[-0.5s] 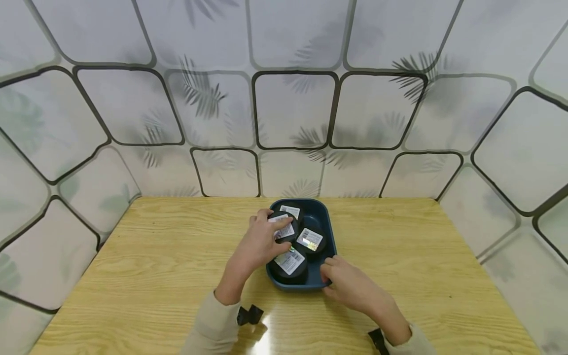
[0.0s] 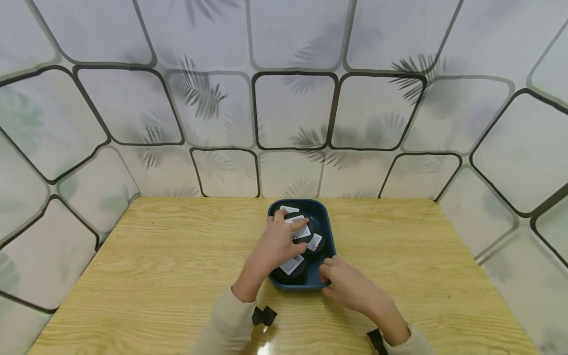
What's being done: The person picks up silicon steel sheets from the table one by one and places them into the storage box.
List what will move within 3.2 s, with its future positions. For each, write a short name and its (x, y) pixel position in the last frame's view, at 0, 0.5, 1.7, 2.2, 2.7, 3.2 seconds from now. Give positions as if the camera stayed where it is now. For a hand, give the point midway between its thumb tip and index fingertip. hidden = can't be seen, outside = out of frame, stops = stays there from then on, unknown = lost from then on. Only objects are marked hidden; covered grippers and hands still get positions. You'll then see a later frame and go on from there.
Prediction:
black round silicon steel sheet pack with white label: (297, 228) (310, 230) stops
left hand: (307, 231) (320, 233) (320, 238) stops

